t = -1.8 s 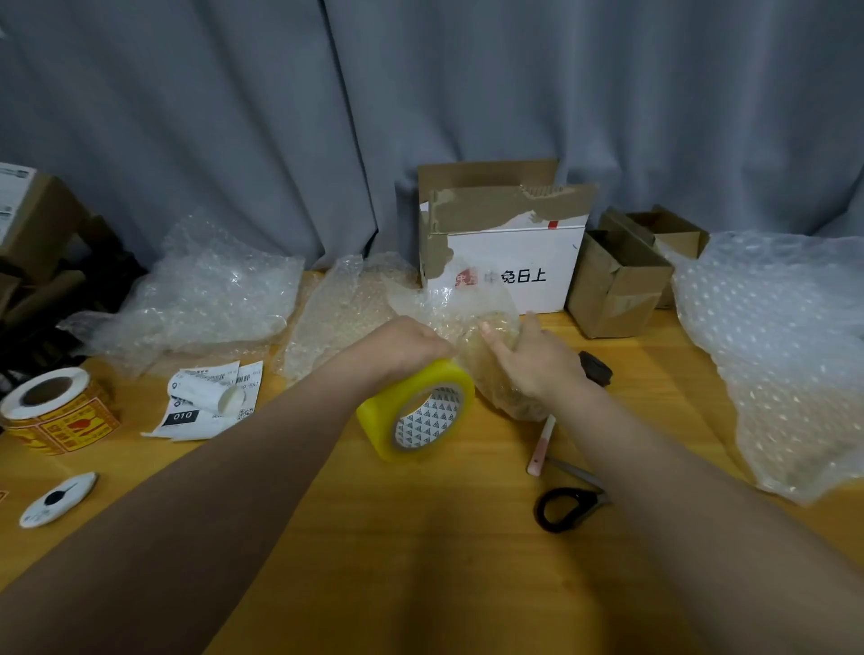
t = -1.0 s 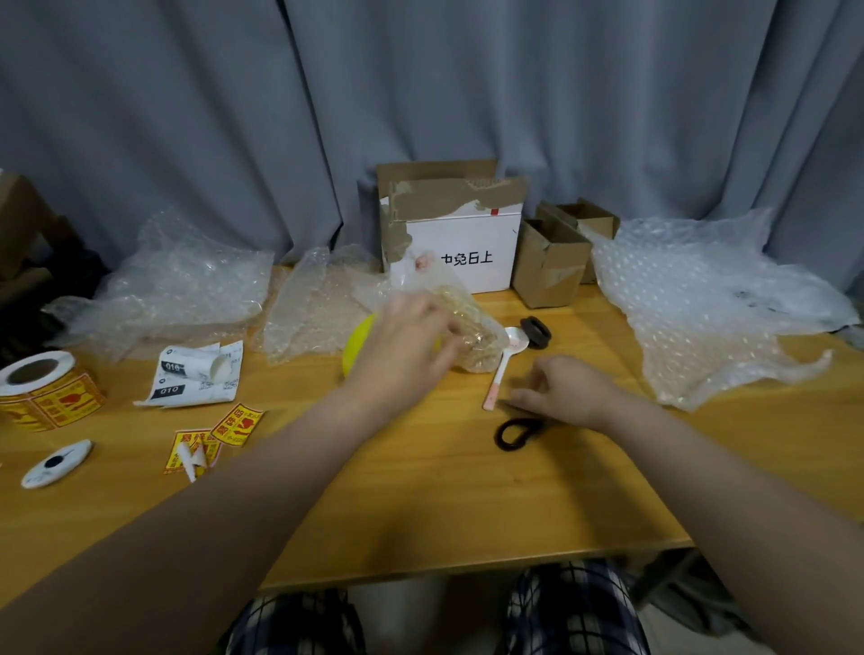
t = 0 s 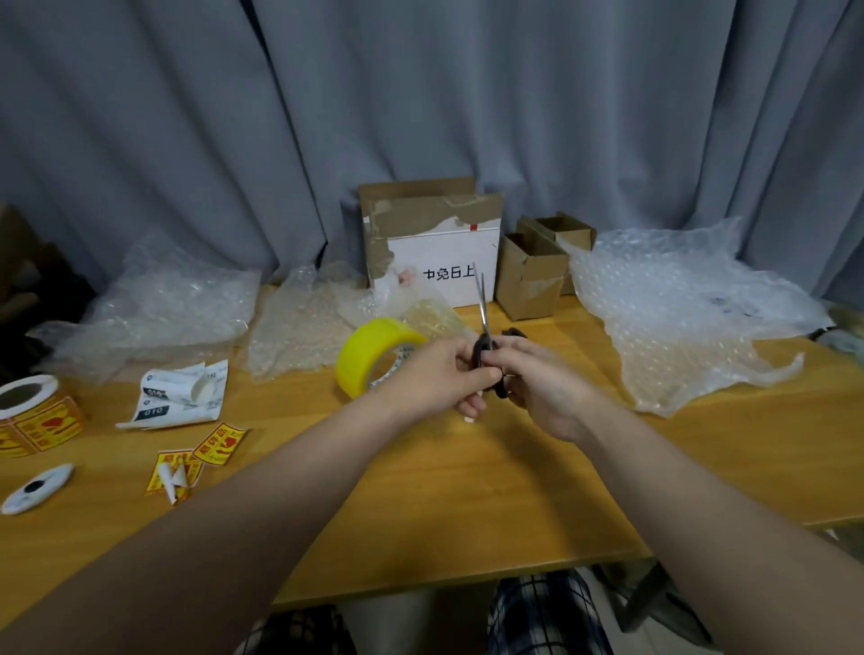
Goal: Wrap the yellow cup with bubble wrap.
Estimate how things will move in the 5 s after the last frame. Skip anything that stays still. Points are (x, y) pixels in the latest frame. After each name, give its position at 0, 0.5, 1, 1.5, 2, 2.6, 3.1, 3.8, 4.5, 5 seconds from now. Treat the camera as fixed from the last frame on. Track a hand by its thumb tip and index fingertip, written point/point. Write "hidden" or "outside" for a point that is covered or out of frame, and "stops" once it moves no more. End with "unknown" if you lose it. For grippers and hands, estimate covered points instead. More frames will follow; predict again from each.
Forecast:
yellow packing tape roll: (375, 355) (385, 373) (337, 385) (342, 384) (336, 382) (338, 382) (322, 387) (312, 403) (307, 398) (305, 394)
black-handled scissors: (487, 340) (451, 317) (450, 320) (448, 316) (451, 397) (418, 373) (425, 401) (406, 400) (406, 404) (403, 408)
yellow cup in bubble wrap: (432, 319) (432, 319) (421, 328) (421, 324) (391, 313) stops
left hand: (502, 369)/(494, 373) (423, 320)/(399, 331) (382, 338)/(369, 353) (393, 333)/(367, 337) (389, 332)/(375, 348) (385, 335)/(371, 347) (374, 327)/(358, 346) (358, 339)/(358, 350) (353, 330)/(356, 342) (347, 327)/(348, 341)
right hand: (478, 354)/(472, 347) (445, 331)/(460, 314) (413, 334)/(455, 321) (424, 327)/(457, 315) (427, 361)/(438, 416) (393, 359)/(405, 392) (390, 415)/(421, 411) (390, 422)/(399, 382) (393, 426)/(396, 385) (360, 301)/(364, 322)

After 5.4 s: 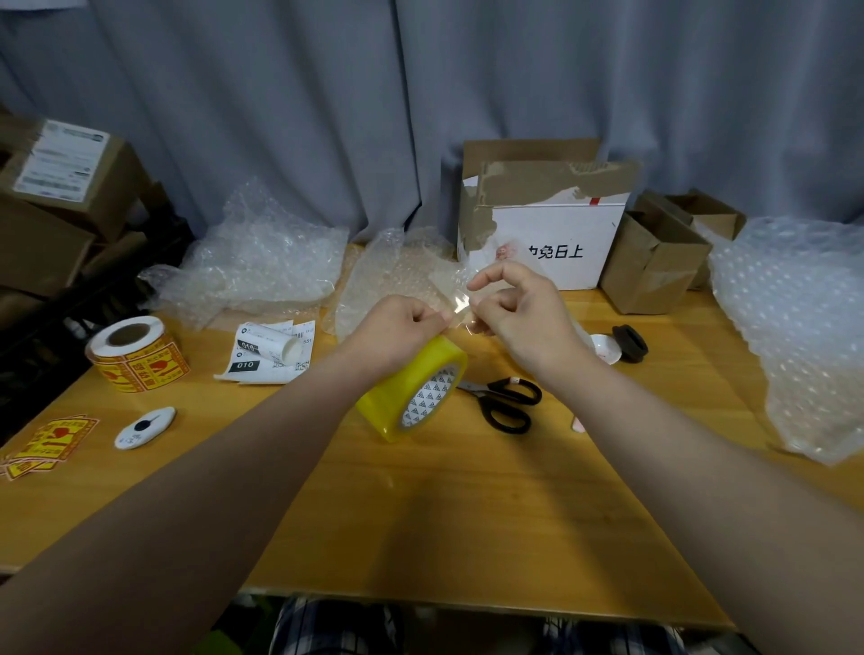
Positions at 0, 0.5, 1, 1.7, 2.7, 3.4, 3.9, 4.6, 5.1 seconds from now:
yellow packing tape roll: (413, 389) (420, 405) (458, 396) (717, 392) (705, 382) stops
yellow cup in bubble wrap: (520, 308) (520, 308) (520, 308) (520, 308) (519, 250) (496, 257) (498, 279) (502, 288) (495, 287)
left hand: (450, 306)/(434, 330) (456, 316)/(446, 340) (473, 319)/(471, 336) (531, 348)/(525, 323) (494, 292)/(466, 279) (458, 224)/(472, 226) (483, 313)/(472, 278) (495, 288)/(489, 313) (458, 223)/(460, 228)
right hand: (476, 300)/(469, 293) (464, 318)/(465, 318) (521, 293)/(504, 361) (636, 369)/(644, 350) (495, 296)/(539, 252) (455, 312)/(520, 214) (455, 337)/(494, 266) (487, 343)/(499, 273) (481, 343)/(489, 259)

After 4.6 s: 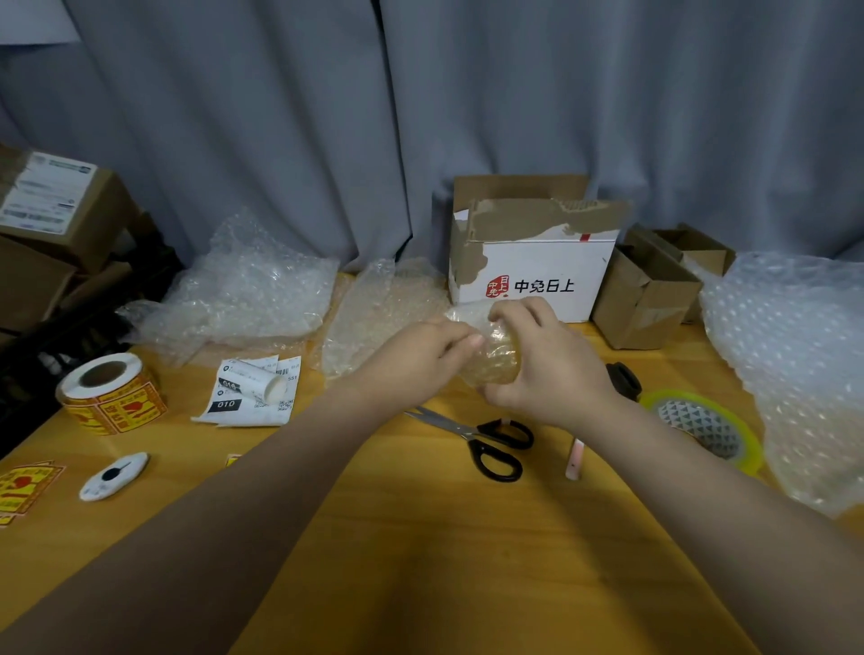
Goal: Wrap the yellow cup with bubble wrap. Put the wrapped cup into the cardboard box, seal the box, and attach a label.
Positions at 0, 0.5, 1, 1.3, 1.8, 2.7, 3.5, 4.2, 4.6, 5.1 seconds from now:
yellow cup in bubble wrap: (489, 346) (482, 344) (462, 380) (492, 350) (506, 316) (686, 147) (580, 259) hidden hidden hidden
white printed cardboard box: (533, 254) (533, 254) (533, 254) (533, 254) (533, 254) (565, 254) (567, 284) (542, 275) (543, 286) (543, 286)
left hand: (484, 333)/(479, 357) (445, 268)/(448, 272) (469, 339)/(444, 321) (471, 314)/(479, 328) (501, 307)/(500, 307) (536, 265)/(534, 268) (503, 309)/(509, 300) (505, 241)/(496, 235) (359, 274)/(347, 239) (244, 257)/(247, 260)
right hand: (476, 387)/(488, 315) (470, 389)/(478, 302) (451, 424)/(455, 306) (466, 388)/(498, 286) (467, 365)/(499, 269) (631, 165)/(701, 130) (571, 310)/(560, 227) (521, 219)/(520, 239) (408, 260)/(395, 255) (361, 325)/(373, 313)

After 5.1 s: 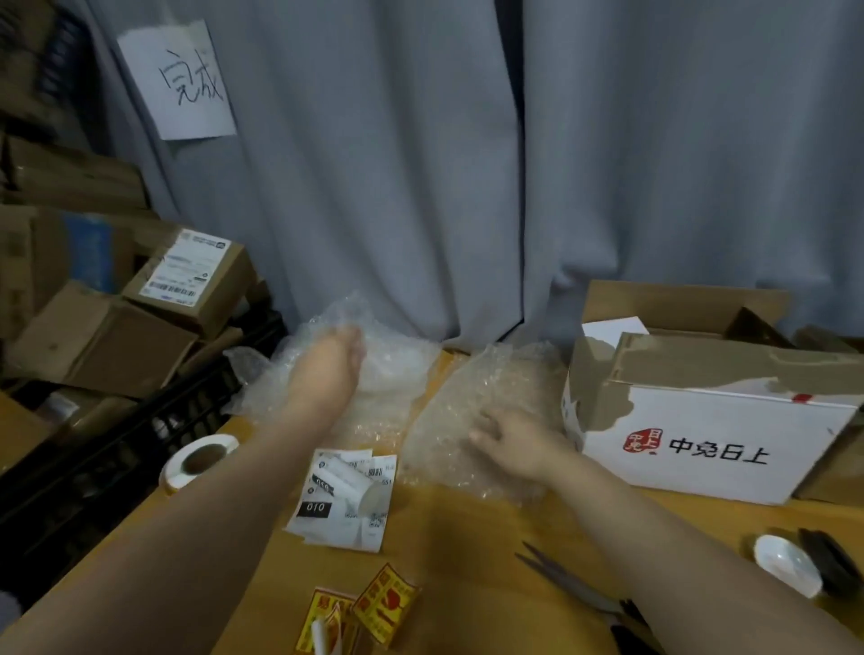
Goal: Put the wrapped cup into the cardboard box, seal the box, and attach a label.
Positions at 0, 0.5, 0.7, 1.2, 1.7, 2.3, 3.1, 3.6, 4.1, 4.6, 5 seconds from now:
white printed cardboard box: (709, 405) (709, 405) (709, 405) (709, 405) (709, 405) (709, 405) (709, 405) (709, 405) (709, 405) (727, 408) (746, 469)
clear small-bubble wrap sheet: (337, 371) (489, 225) (557, 285) (831, 268) (823, 291) (615, 281) (680, 303) (774, 258) (798, 295) outside (740, 290)
left hand: (354, 344)/(356, 346) (501, 111)/(615, 88) (617, 46)/(647, 8) (668, 181)/(612, 136) (744, 215)/(544, 264) (514, 210)/(532, 221) (700, 253)/(698, 254) (724, 236)/(665, 227) (855, 233)/(825, 241) (693, 382)/(677, 376) (748, 425)/(734, 412)
right hand: (468, 429)/(478, 411) (563, 171)/outside (702, 124)/(771, 118) outside outside outside (782, 213)/outside (801, 217)/(843, 224) (820, 205)/(824, 211) (842, 238)/outside (757, 340)/(828, 295)

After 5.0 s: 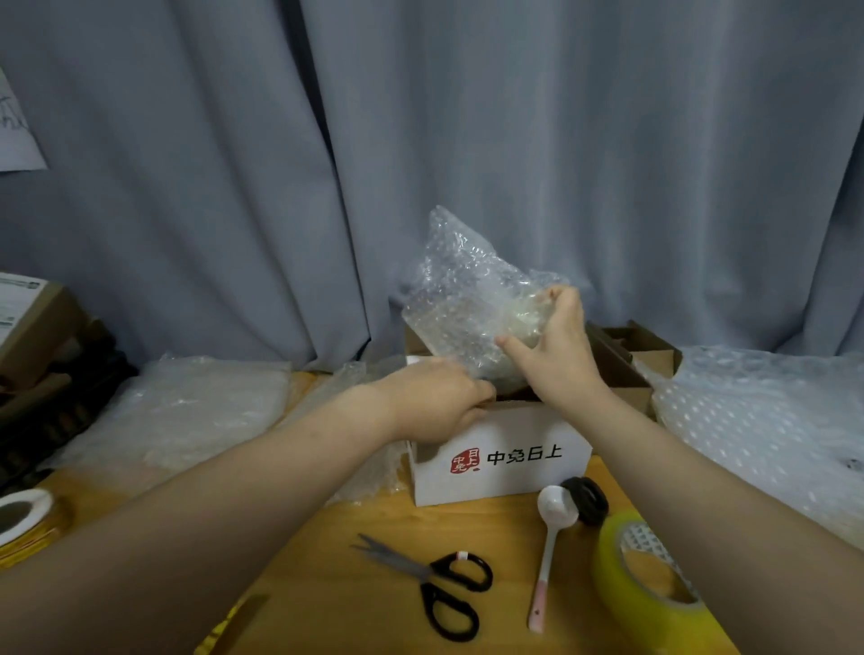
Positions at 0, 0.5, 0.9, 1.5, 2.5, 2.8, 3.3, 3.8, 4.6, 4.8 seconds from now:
white printed cardboard box: (499, 435) (513, 433) (491, 420) (467, 416) (430, 395) (431, 393) (440, 422) stops
clear small-bubble wrap sheet: (479, 300) (494, 332) (419, 345) (402, 378) (398, 372) (406, 377) (424, 389) hidden hidden hidden
large-bubble wrap sheet: (769, 439) (769, 439) (769, 439) (769, 439) (769, 439) (769, 439) (769, 439) (853, 527) (836, 489) (749, 430)
left hand: (492, 400)/(492, 393) (455, 400)/(406, 406) (437, 465)/(422, 429) (407, 455)/(393, 423) (374, 411)/(371, 381) (373, 412)/(368, 377) (579, 419)/(569, 400) (658, 486)/(651, 481) (661, 477)/(638, 464) (640, 398)/(613, 394)
right hand: (500, 336)/(537, 299) (534, 364)/(548, 344) (482, 377)/(463, 348) (399, 400)/(401, 372) (383, 372)/(388, 382) (380, 371)/(391, 393) (618, 426)/(610, 422) (696, 505)/(736, 506) (733, 463)/(737, 474) (580, 443)/(577, 417)

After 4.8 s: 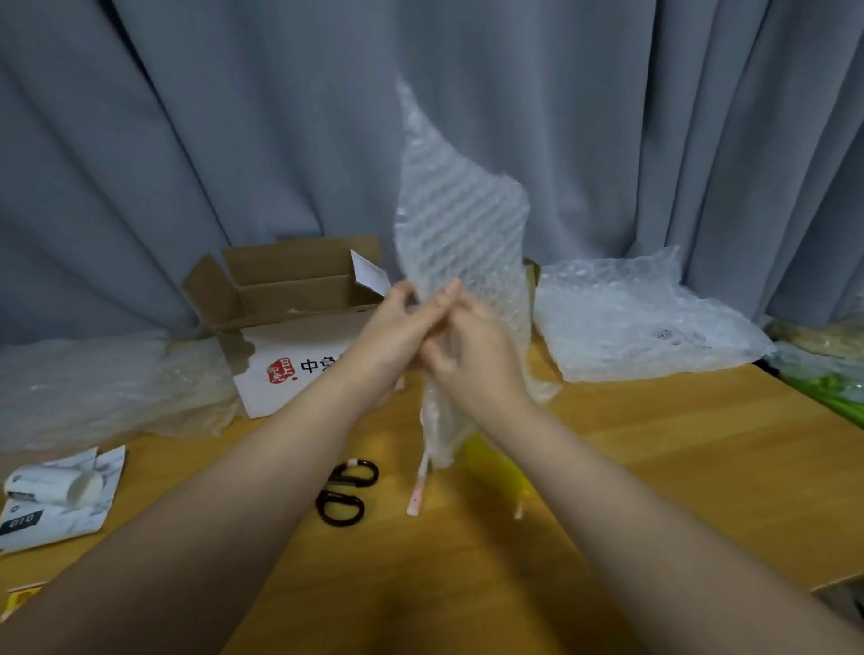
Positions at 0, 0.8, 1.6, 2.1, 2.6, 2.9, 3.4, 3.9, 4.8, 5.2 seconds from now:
white printed cardboard box: (304, 331) (304, 331) (304, 331) (304, 331) (304, 331) (304, 331) (297, 329) (296, 342) (325, 348) (325, 348)
large-bubble wrap sheet: (462, 263) (309, 303) (273, 291) (285, 283) (313, 253) (352, 285) (457, 163) (324, 308) (341, 324) (341, 329)
left hand: (454, 284)/(445, 290) (167, 302)/(176, 310) (27, 180)/(49, 214) (117, 101)/(116, 107) (217, 211)/(230, 215) (246, 199)/(294, 256) (259, 317)/(300, 307) (281, 374)/(318, 351) (263, 315)/(285, 309) (290, 323)/(305, 309)
right hand: (417, 334)/(417, 315) (360, 263)/(369, 273) (315, 306)/(324, 277) (235, 244)/(245, 231) (257, 230)/(249, 233) (276, 184)/(228, 230) (380, 136)/(412, 111) (320, 299)/(292, 280) (337, 321)/(352, 304) (326, 318)/(342, 321)

